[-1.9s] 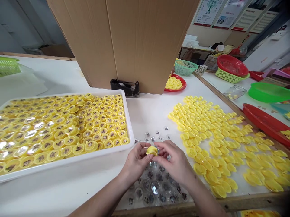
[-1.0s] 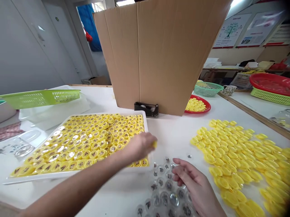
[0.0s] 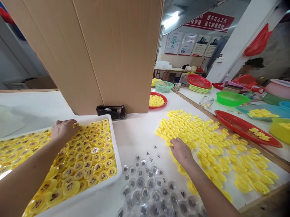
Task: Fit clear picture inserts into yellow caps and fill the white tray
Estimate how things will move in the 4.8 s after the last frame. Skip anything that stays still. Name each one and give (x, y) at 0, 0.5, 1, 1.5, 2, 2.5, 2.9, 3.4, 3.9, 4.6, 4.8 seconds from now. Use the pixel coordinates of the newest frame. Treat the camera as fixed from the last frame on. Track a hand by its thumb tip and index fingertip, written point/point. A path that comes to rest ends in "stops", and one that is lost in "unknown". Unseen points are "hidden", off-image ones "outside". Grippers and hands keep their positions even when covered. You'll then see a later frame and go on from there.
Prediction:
yellow plastic cap: hidden (167, 144) (161, 151) (139, 177) (138, 176) (140, 177) (140, 178) (140, 178) (139, 180) (140, 182) (140, 183)
clear picture insert: (155, 147) (155, 147) (155, 147) hidden hidden hidden (155, 147) (144, 171) (142, 179) (141, 182) (142, 183)
left hand: (84, 127)/(76, 123) (121, 166)/(123, 159) (141, 172)/(144, 171) (137, 172)/(141, 169) (136, 172)/(138, 167) (137, 175)/(140, 169) (137, 174)/(138, 172) (138, 175)/(141, 170) (139, 179)/(141, 172) (144, 184)/(143, 174) (145, 186)/(143, 175)
right hand: (173, 145)/(171, 145) (169, 146)/(169, 146) (164, 151)/(164, 153) (152, 152)/(151, 153) (154, 149)/(155, 145) (161, 144)/(162, 142) (152, 147)/(153, 145) (147, 174)/(145, 167) (144, 183)/(141, 177) (146, 184)/(141, 181) (147, 185)/(141, 183)

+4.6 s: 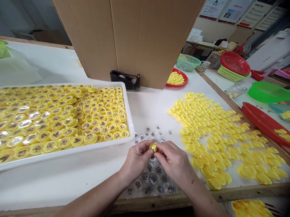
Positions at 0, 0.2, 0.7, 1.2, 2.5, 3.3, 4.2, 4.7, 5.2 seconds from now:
yellow plastic cap: (153, 148) (153, 148) (155, 146) (157, 147) (95, 87) (98, 85) hidden hidden hidden
yellow plastic cap: hidden hidden hidden hidden hidden (186, 132) (162, 143) (149, 145) (152, 146)
clear picture insert: (170, 132) (170, 132) (170, 132) (170, 132) (170, 132) (170, 132) hidden hidden (156, 143)
left hand: (158, 150)/(156, 142) (159, 152)/(156, 143) (158, 152)/(156, 146) (160, 157)/(158, 141) (96, 88)/(95, 84) (103, 90)/(101, 81) (155, 141)/(156, 135) (145, 139)/(150, 138) (150, 142)/(155, 140)
right hand: (158, 150)/(154, 147) (159, 152)/(153, 149) (158, 149)/(157, 147) (161, 148)/(159, 147) (165, 134)/(164, 131) (189, 134)/(186, 132) (164, 145)/(166, 143) (174, 133)/(169, 135) (157, 144)/(152, 139)

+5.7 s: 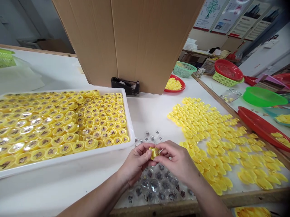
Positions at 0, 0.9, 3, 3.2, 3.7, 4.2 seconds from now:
yellow plastic cap: (154, 153) (153, 150) (85, 96) (86, 95) hidden hidden
yellow plastic cap: hidden hidden hidden hidden (186, 145) (177, 146)
left hand: (153, 151)/(155, 147) (154, 153)/(156, 142) (91, 98)/(86, 94) (90, 97)/(84, 91) (154, 162)/(158, 157) (152, 158)/(154, 155)
right hand: (157, 157)/(154, 150) (158, 154)/(155, 149) (163, 143)/(163, 138) (174, 141)/(172, 138) (188, 148)/(188, 146) (179, 147)/(178, 144)

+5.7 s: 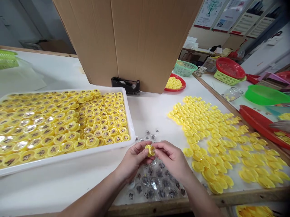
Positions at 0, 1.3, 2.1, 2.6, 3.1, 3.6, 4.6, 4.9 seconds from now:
yellow plastic cap: (150, 151) (151, 151) (152, 148) (120, 112) (104, 90) hidden hidden hidden
left hand: (151, 149)/(152, 143) (154, 157)/(155, 146) (153, 153)/(151, 144) (122, 118)/(124, 110) (107, 93)/(106, 89) (112, 89)/(107, 88) (152, 145)/(156, 143) (148, 143)/(152, 141)
right hand: (156, 150)/(152, 147) (156, 155)/(152, 152) (153, 150)/(152, 148) (163, 143)/(163, 137) (166, 140)/(165, 136) (176, 146)/(174, 142) (166, 149)/(162, 145) (170, 151)/(170, 148)

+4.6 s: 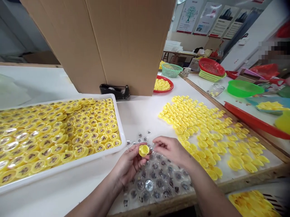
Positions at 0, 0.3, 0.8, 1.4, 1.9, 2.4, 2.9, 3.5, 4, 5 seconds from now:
yellow plastic cap: (144, 151) (142, 150) (145, 154) (146, 155) (146, 157) (147, 156) (147, 156) (147, 156) (146, 156) (146, 150)
clear picture insert: hidden (160, 147) (147, 149) (148, 155) (148, 157) (148, 156) (149, 155) (148, 156) (148, 157) (146, 150)
left hand: (142, 147)/(146, 144) (138, 145)/(142, 143) (143, 149)/(147, 147) (145, 151)/(147, 148) (144, 150)/(148, 153) (145, 152)/(148, 149) (146, 152)/(148, 150) (146, 153)/(148, 150) (145, 153)/(149, 149) (150, 159)/(151, 144)
right hand: (155, 149)/(152, 145) (161, 150)/(161, 147) (152, 152)/(145, 148) (151, 159)/(147, 154) (152, 159)/(144, 154) (151, 160)/(148, 151) (151, 159)/(148, 150) (151, 159)/(147, 153) (151, 159)/(145, 154) unknown

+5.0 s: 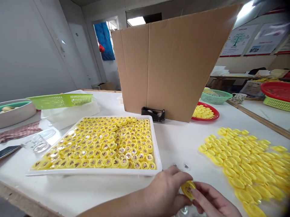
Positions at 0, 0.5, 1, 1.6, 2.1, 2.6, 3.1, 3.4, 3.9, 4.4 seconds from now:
yellow plastic cap: (188, 189) (141, 116) (138, 117) hidden hidden hidden hidden hidden hidden hidden
yellow plastic cap: hidden hidden hidden (218, 160) (183, 190) (177, 185) (182, 187) (184, 192) stops
clear picture insert: hidden hidden hidden hidden hidden (187, 166) (184, 186) (187, 190) stops
left hand: (196, 205)/(196, 185) (143, 118)/(141, 116) (139, 120)/(139, 118) (182, 195)/(188, 187) (184, 181)/(184, 182) (177, 178)/(178, 179) (183, 182)/(185, 178) (186, 186)/(188, 183) (186, 187)/(188, 185) (187, 188)/(186, 184)

